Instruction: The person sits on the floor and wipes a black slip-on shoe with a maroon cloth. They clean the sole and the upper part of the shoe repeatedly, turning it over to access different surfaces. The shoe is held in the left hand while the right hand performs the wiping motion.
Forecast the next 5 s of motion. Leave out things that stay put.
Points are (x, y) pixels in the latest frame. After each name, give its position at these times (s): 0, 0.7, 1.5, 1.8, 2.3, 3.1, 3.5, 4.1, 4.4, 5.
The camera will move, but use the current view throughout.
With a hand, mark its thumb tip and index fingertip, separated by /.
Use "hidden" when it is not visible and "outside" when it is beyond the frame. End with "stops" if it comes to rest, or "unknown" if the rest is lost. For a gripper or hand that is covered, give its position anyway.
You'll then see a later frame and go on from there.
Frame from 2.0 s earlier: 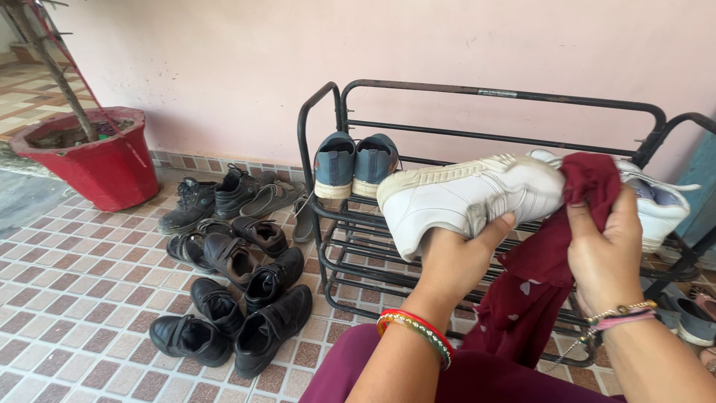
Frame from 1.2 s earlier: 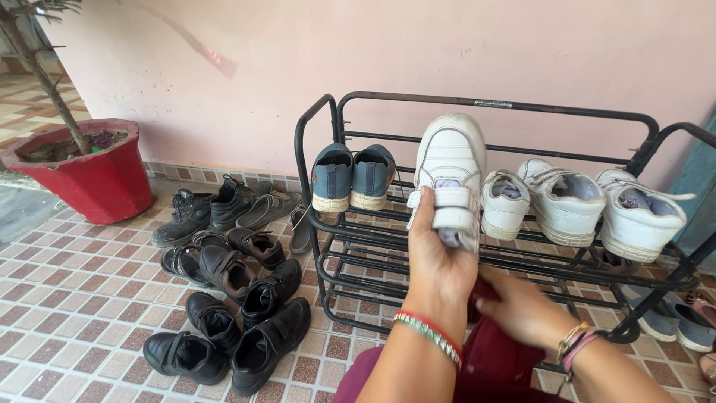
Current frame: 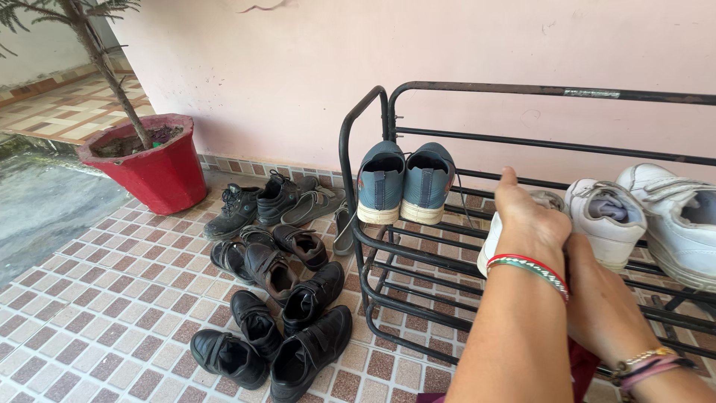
small white velcro sneaker: (498, 237) (549, 223) (529, 206) (498, 195) (477, 186) (545, 195) (548, 189) (575, 213) stops
small white velcro sneaker: (604, 219) (604, 219) (585, 209) (550, 198) (526, 190) (602, 203) (602, 199) (629, 221) stops
maroon patterned cloth: (580, 364) (600, 325) (586, 321) (553, 312) (525, 300) (598, 303) (594, 307) outside outside outside
left hand: (507, 170)/(538, 171) (539, 213)/(514, 177) (540, 245)/(528, 211) (507, 235)/(497, 204) (483, 226)/(471, 188) (548, 246)/(555, 199) (564, 233)/(547, 183) outside outside outside
right hand: (538, 285)/(570, 247) (630, 263)/(684, 212) (579, 248)/(603, 213) (536, 240)/(558, 209) (514, 231)/(537, 203) (605, 239)/(631, 217) (603, 235)/(649, 201) outside outside outside

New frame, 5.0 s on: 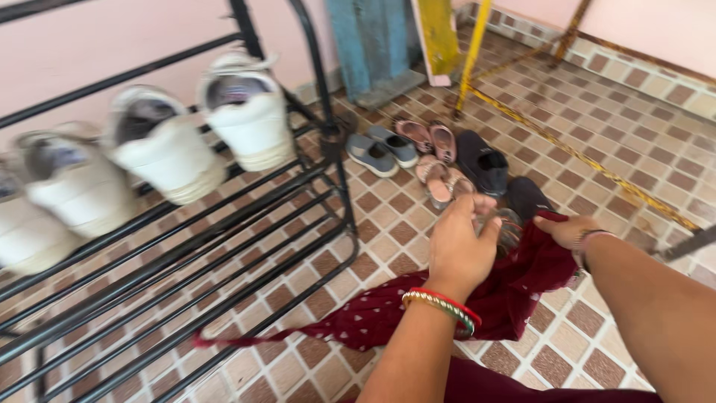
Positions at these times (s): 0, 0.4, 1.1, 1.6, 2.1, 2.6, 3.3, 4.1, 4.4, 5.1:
maroon patterned cloth: (515, 274) (426, 308) (405, 316) (502, 258) (402, 241) outside (231, 362) (374, 195) (361, 221) (345, 249)
black slip-on shoe: (526, 198) (526, 198) (530, 199) (505, 169) (382, 236) outside (92, 370) outside outside (153, 301)
left hand: (498, 219)/(489, 202) (527, 250)/(518, 229) (518, 254)/(516, 240) (469, 253)/(461, 234) (321, 183)/(307, 172) (224, 269)/(218, 273) (141, 310)/(131, 322) (239, 275)/(231, 265) (271, 267)/(259, 248) (185, 253)/(166, 265)
right hand: (538, 222)/(556, 231) (538, 246)/(555, 220) (546, 251)/(546, 246) (527, 183)/(523, 174) (432, 165)/(404, 155) (240, 315)/(205, 333) (207, 247)/(188, 233) (336, 85)/(347, 82) (302, 161)/(315, 171) (293, 151)/(312, 137)

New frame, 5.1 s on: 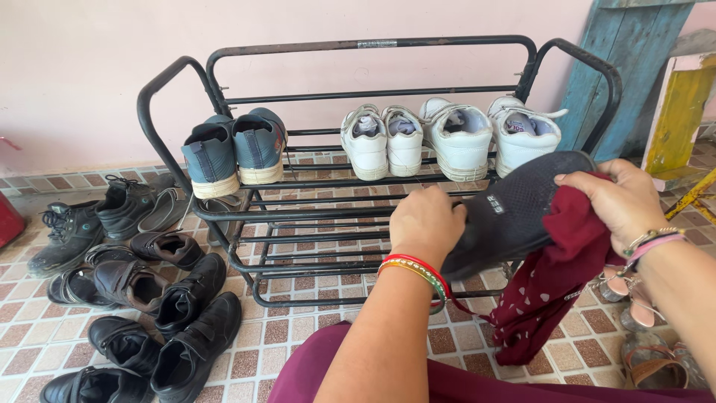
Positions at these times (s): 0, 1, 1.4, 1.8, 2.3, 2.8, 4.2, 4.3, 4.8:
maroon patterned cloth: (559, 263) (549, 272) (515, 161) (527, 168) (538, 176) (525, 158) (473, 184) (461, 207) (548, 155)
black slip-on shoe: (509, 215) (441, 161) (418, 200) (429, 197) (445, 188) (436, 194) (439, 123) (427, 122) (488, 154)
left hand: (462, 208)/(440, 211) (386, 117)/(442, 121) (444, 133)/(498, 136) (462, 145)/(505, 166) (455, 135)/(509, 146) (480, 146)/(490, 175) (341, 161)/(413, 135) (322, 157)/(395, 117) (404, 135)/(501, 121)
right hand: (562, 179)/(575, 176) (533, 218)/(545, 231) (511, 174)/(509, 158) (517, 144)/(525, 130) (553, 122)/(561, 104) (520, 147)/(528, 122) (451, 225)/(444, 201) (435, 247)/(428, 217) (548, 114)/(564, 85)

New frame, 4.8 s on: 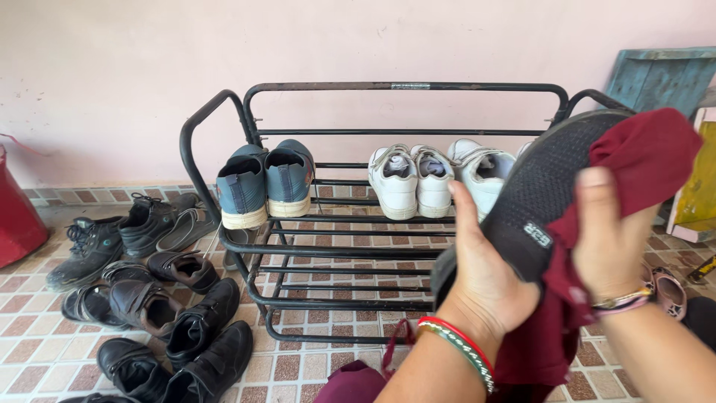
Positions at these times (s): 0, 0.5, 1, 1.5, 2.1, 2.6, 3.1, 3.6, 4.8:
maroon patterned cloth: (599, 213) (501, 227) (591, 232) (604, 235) (529, 225) (555, 269) (564, 233) (518, 235) (568, 252)
black slip-on shoe: (535, 207) (474, 186) (495, 241) (505, 242) (426, 248) (471, 235) (470, 230) (435, 235) (482, 227)
left hand: (449, 182)/(548, 174) (399, 172)/(492, 168) (544, 195)/(586, 210) (526, 195)/(587, 198) (453, 169)/(537, 177) (563, 266)/(560, 229) (528, 246)/(535, 231) (526, 261)/(519, 209) (556, 241)/(557, 246)
right hand: (602, 173)/(616, 143) (477, 256)/(476, 216) (603, 193)/(676, 155) (628, 193)/(682, 155) (511, 240)/(546, 177) (575, 211)/(563, 190) (586, 206)/(591, 175) (496, 268)/(487, 220) (633, 174)/(613, 172)

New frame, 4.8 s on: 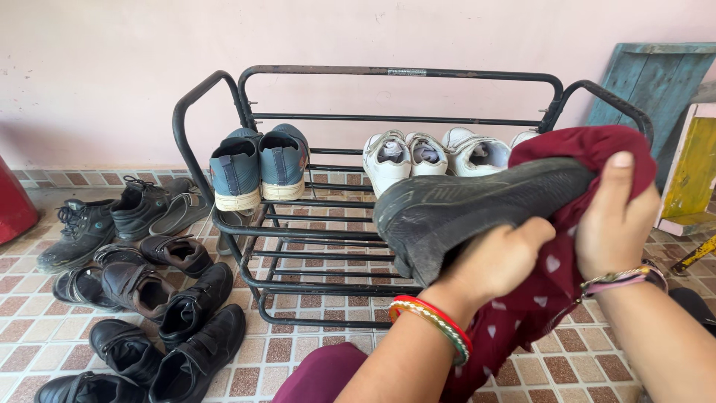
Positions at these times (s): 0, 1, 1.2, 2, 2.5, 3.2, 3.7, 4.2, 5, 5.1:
maroon patterned cloth: (559, 235) (547, 283) (596, 240) (520, 221) (568, 202) (503, 322) (598, 236) (502, 196) (501, 179) (475, 195)
black slip-on shoe: (475, 210) (531, 160) (541, 163) (449, 194) (491, 202) (514, 194) (496, 164) (442, 187) (456, 197) (425, 187)
left hand: (547, 223)/(548, 230) (520, 158)/(552, 168) (645, 286)/(565, 238) (376, 169)/(440, 152) (439, 186)/(492, 160) (434, 149)/(502, 151) (601, 259)/(506, 237) (450, 166)/(500, 188) (445, 153)/(475, 183) (383, 139)/(456, 142)
right hand: (625, 158)/(606, 157) (589, 175)/(555, 185) (610, 161)/(579, 167) (483, 269)/(493, 223) (548, 225)/(549, 203) (516, 241)/(516, 223) (641, 192)/(651, 174) (507, 239)/(486, 196) (514, 196)/(493, 182) (495, 223)/(476, 199)

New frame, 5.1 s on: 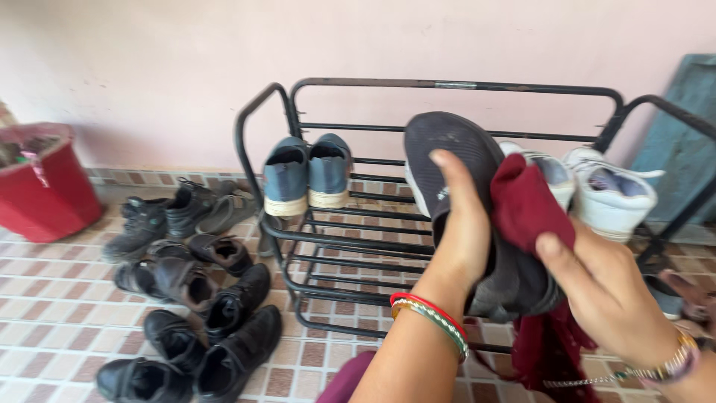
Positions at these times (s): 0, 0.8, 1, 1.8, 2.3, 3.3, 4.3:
maroon patterned cloth: (529, 213) (612, 186) (536, 216) (648, 223) (506, 278) (559, 255) (626, 212)
black slip-on shoe: (475, 201) (555, 225) (485, 198) (577, 216) (454, 177) (510, 197) (568, 231)
left hand: (436, 155)/(508, 157) (558, 185)/(559, 219) (471, 159)/(514, 176) (627, 243)/(619, 252) (451, 158)/(476, 160) (561, 210)/(547, 186) (611, 254)/(607, 223)
right hand: (551, 243)/(530, 216) (612, 198)/(612, 153) (538, 243)/(534, 194) (650, 193)/(659, 169) (508, 277)/(509, 214) (568, 234)/(551, 208) (634, 223)/(636, 192)

